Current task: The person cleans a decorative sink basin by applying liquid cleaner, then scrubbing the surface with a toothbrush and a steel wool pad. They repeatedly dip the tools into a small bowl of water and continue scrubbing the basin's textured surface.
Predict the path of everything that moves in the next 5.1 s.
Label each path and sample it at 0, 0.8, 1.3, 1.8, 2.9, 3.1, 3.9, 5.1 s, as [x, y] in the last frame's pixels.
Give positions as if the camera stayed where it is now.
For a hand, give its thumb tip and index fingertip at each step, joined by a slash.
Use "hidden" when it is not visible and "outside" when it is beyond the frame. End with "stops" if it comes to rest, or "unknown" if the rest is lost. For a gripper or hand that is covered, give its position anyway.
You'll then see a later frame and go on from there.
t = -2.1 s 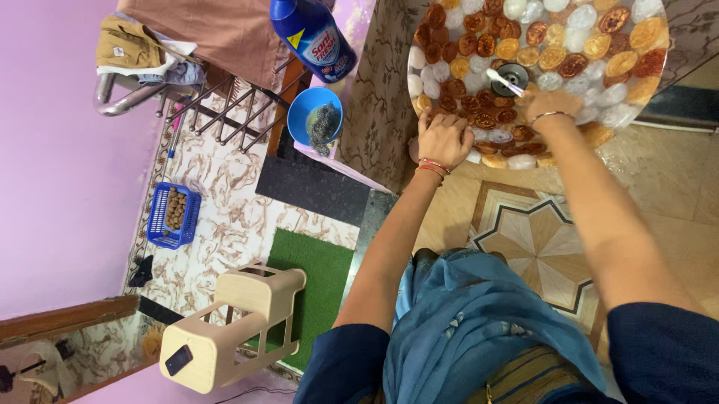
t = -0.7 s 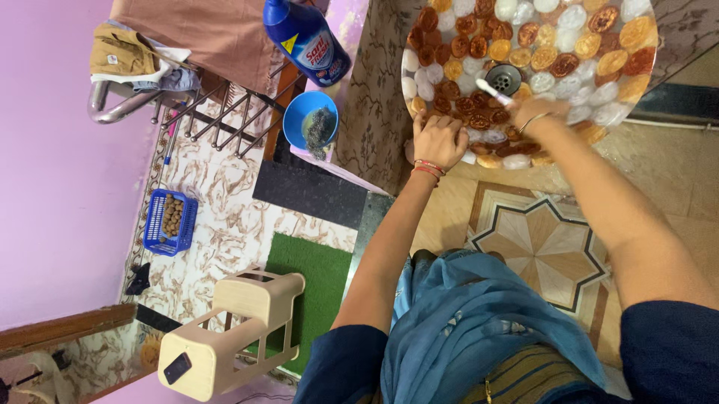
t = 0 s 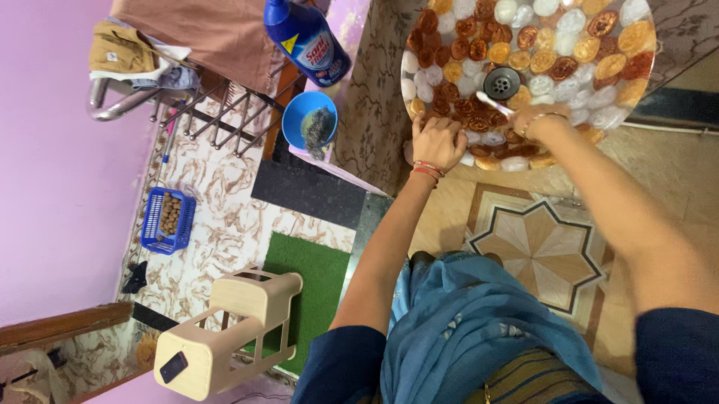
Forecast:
white and pink toothbrush: [497, 105] [542, 64] [573, 36] [540, 83] [628, 32] [602, 71] [685, 28] [416, 96]
round sink basin with brown and white pebble pattern: [528, 64] [528, 64] [528, 64] [528, 64] [528, 64] [528, 64] [528, 64] [505, 65]
left hand: [462, 132]/[459, 128] [459, 129]/[455, 127] [460, 128]/[456, 127] [460, 127]/[457, 127] [459, 129]/[456, 127] [458, 129]/[454, 129] [458, 130]/[455, 130] [393, 98]/[397, 89]
right hand: [513, 116]/[529, 122] [553, 75]/[572, 92] [586, 62]/[602, 75] [570, 93]/[586, 94] [641, 54]/[659, 55] [619, 80]/[657, 70] [690, 42]/outside [509, 143]/[516, 140]

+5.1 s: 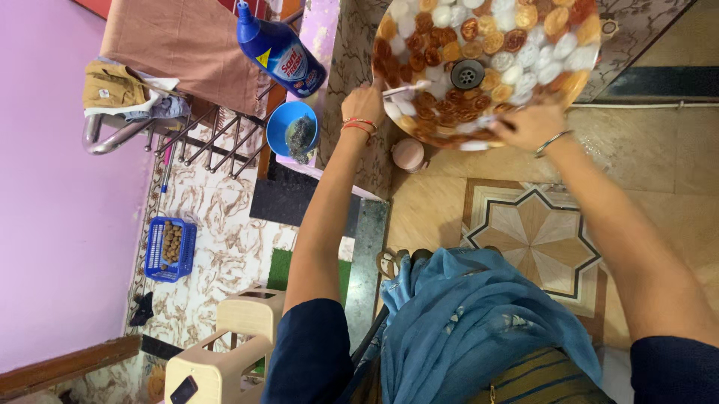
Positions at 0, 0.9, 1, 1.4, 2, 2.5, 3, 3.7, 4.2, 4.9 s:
white and pink toothbrush: [402, 89] [413, 113] [445, 135] [425, 132] [387, 111] [394, 115] [425, 121] [390, 99] [394, 96] [415, 108]
left hand: [380, 92]/[383, 83] [398, 120]/[396, 120] [420, 137]/[427, 133] [393, 140]/[397, 139] [370, 131]/[379, 119] [380, 132]/[383, 129] [407, 127]/[406, 129] [382, 112]/[380, 109] [383, 102]/[381, 106] [401, 114]/[398, 116]
right hand: [496, 127]/[504, 124] [480, 112]/[499, 113] [474, 111]/[494, 109] [475, 116]/[492, 111] [475, 122]/[491, 113] [474, 123]/[490, 113] [473, 123]/[489, 110] [471, 127]/[487, 111] [471, 129]/[486, 111] [478, 128]/[488, 114]

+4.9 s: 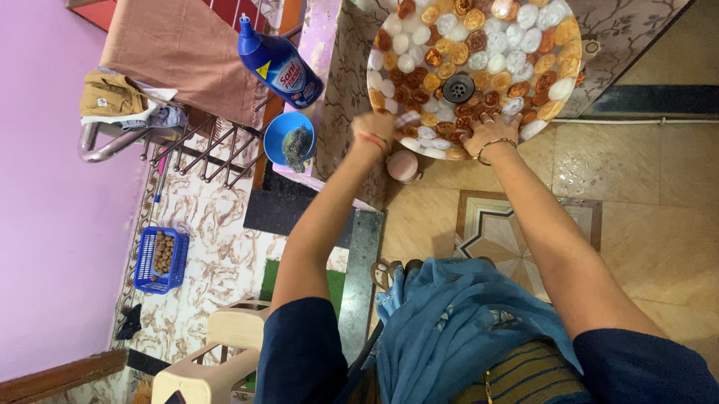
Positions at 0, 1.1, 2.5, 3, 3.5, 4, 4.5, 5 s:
white and pink toothbrush: [403, 120] [391, 109] [421, 137] [456, 130] [462, 123] [449, 124] [458, 109] [438, 109]
left hand: [390, 126]/[387, 128] [380, 114]/[379, 119] [405, 144]/[404, 145] [431, 131]/[432, 131] [441, 124]/[449, 125] [432, 131]/[437, 127] [441, 114]/[439, 117] [419, 123]/[418, 120]
right hand: [464, 138]/[473, 125] [462, 135]/[473, 132] [459, 130]/[472, 132] [462, 133]/[474, 132] [492, 123]/[494, 119] [453, 133]/[462, 112] [471, 136]/[478, 126] [474, 139]/[480, 126]

